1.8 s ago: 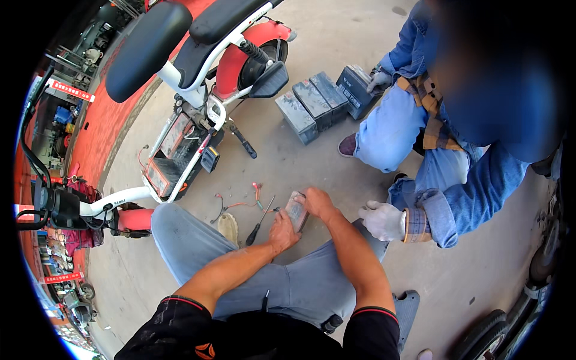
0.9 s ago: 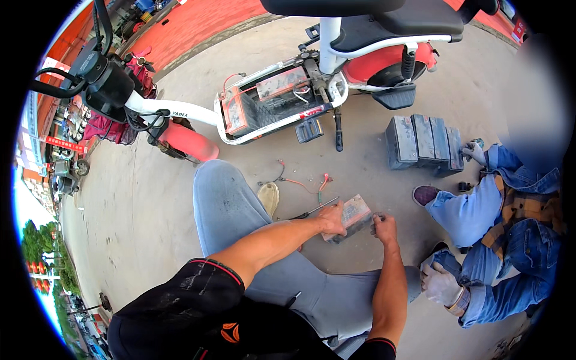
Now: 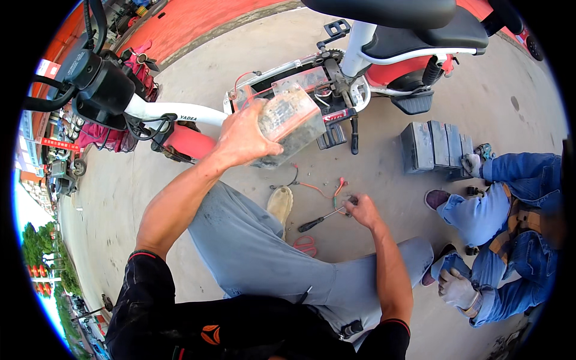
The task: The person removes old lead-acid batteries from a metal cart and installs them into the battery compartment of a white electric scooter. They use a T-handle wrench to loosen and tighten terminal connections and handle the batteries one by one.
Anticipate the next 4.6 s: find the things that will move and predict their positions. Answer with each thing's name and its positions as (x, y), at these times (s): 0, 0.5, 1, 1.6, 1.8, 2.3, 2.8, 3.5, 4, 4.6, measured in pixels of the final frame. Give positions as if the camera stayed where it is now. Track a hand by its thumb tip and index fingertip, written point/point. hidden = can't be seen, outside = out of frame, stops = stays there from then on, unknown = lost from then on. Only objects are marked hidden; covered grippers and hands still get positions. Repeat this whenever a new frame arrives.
dusty orange-topped lead-acid battery: (288, 124) (280, 100) (285, 95) (303, 93) (308, 99) (309, 104) (302, 106) (310, 106) (305, 105) (306, 115)
white battery leads with black sleeve: (323, 97) (324, 97) (333, 86) (338, 71) (337, 70) (327, 82) (323, 97) stops
left hand: (279, 148)/(265, 106) (271, 112)/(265, 80) (276, 109)/(272, 76) (297, 110)/(299, 78) (297, 114)/(300, 83) (301, 115)/(305, 86) (299, 119)/(301, 88) (299, 118)/(304, 92) (300, 113)/(293, 93) (272, 105)/(283, 109)
right hand: (343, 203)/(346, 196) (325, 112)/(336, 90) (339, 91)/(337, 92) (346, 75)/(345, 78) (343, 73)/(342, 76) (329, 85)/(327, 88) (324, 104)/(323, 100) (319, 107)/(330, 102) stops

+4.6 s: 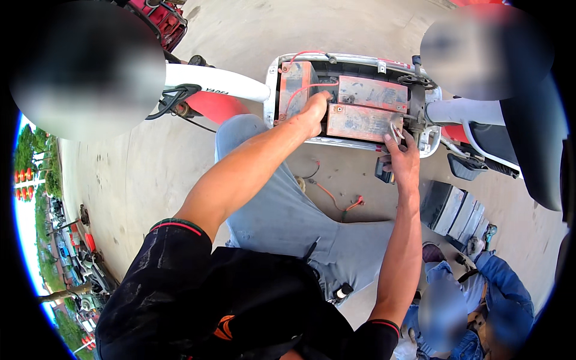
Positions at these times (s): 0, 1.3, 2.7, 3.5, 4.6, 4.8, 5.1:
white battery leads with black sleeve: (396, 131) (398, 129) (392, 126) (391, 124) (394, 132) (397, 123) (394, 108)
left hand: (329, 94)/(339, 102) (335, 107)/(347, 111) (332, 88)/(352, 96) (335, 89)/(359, 101) (349, 88)/(344, 94) (361, 92)/(344, 89) (361, 91)/(336, 84)
right hand: (387, 135)/(398, 129) (382, 134)/(400, 130) (388, 144)/(404, 134) (379, 140)/(395, 130) (389, 144)/(400, 140) (390, 128)/(398, 128) (383, 106)/(394, 106)

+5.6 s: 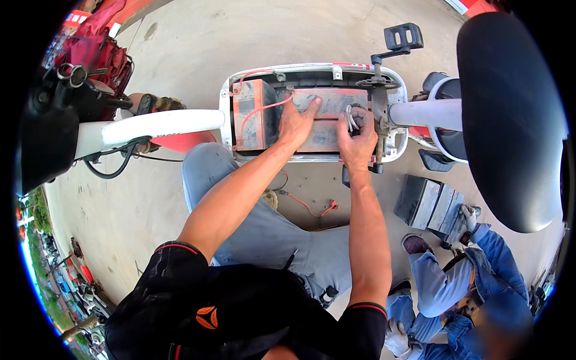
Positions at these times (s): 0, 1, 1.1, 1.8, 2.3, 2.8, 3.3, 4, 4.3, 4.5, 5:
white battery leads with black sleeve: (351, 117) (350, 129) (351, 126) (351, 126) (351, 126) (351, 126) (351, 126) (351, 126) (351, 126) (351, 126) hidden
left hand: (319, 100)/(291, 92) (318, 91)/(298, 87) (316, 104)/(298, 94) (313, 253)/(331, 227) (304, 300)/(331, 288) (308, 292)/(326, 275) (306, 288)/(315, 261) (288, 302)/(276, 288) (276, 304)/(267, 296) (266, 329)/(258, 328) outside
right hand: (340, 116)/(351, 112) (346, 151)/(361, 140) (353, 169)/(366, 157) (345, 202)/(348, 198) (343, 187)/(348, 176) (312, 231)/(312, 220) (320, 229)/(319, 217) (312, 109)/(307, 89) (295, 113)/(295, 89) (297, 112)/(295, 88) (290, 109)/(287, 85)

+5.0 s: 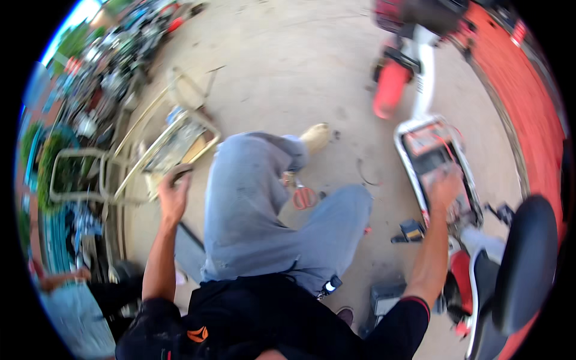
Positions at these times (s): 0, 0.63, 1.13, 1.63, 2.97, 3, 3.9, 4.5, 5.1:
dusty orange-topped lead-acid battery: hidden (169, 131) (169, 131) (169, 131) (182, 128) (180, 130) (158, 131) (134, 97) (284, 135)
left hand: (190, 172)/(192, 165) (210, 192)/(211, 187) (193, 163)/(195, 160) (160, 139)/(161, 137) (192, 128)/(180, 126) (190, 130)/(178, 129) (152, 126)/(152, 133) (118, 98)/(118, 86) (258, 147)/(280, 96)
right hand: (444, 171)/(457, 164) (456, 177)/(468, 169) (456, 169)/(464, 161) (260, 72)/(257, 61) (186, 89)/(186, 78) (184, 91)/(185, 81) (179, 99)/(181, 90) (167, 94)/(174, 91) (304, 153)/(292, 142)

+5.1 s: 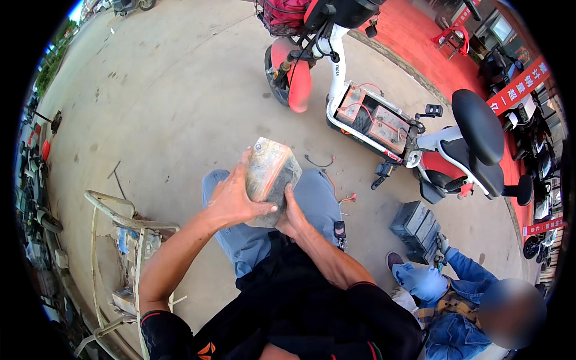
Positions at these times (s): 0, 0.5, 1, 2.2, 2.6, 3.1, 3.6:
dusty orange-topped lead-acid battery: (271, 180) (272, 172) (286, 167) (300, 151) stops
left hand: (268, 205)/(244, 149) (269, 182)/(248, 142) (290, 171)/(275, 142) (294, 144)/(277, 132) (246, 176)/(244, 171) (243, 241)/(245, 236) (229, 187)/(228, 183)
right hand: (288, 182)/(262, 183) (290, 172)/(271, 175) (293, 173)/(292, 182) (317, 210)/(318, 208) (316, 198)/(317, 195) (323, 218)/(321, 214) (316, 223)/(311, 218)

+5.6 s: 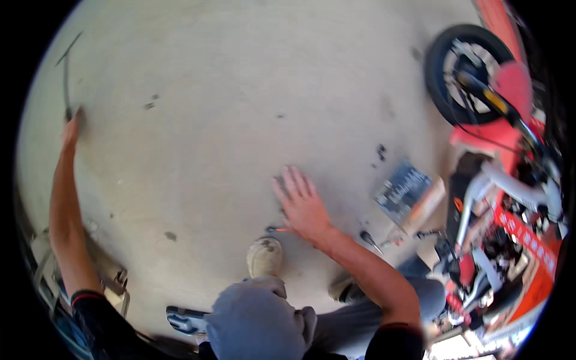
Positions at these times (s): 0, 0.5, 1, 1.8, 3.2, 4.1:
T-handle wrench: (67, 76) (76, 106) (270, 164) (527, 235) (512, 223) (512, 226)
left hand: (76, 110)/(65, 112) (87, 117)/(88, 125) (235, 242)/(240, 229) (485, 235)/(484, 222) (482, 191)/(483, 190) (478, 197)/(482, 193)
right hand: (281, 216)/(275, 178) (273, 208)/(271, 175) (386, 257)/(403, 209) unknown

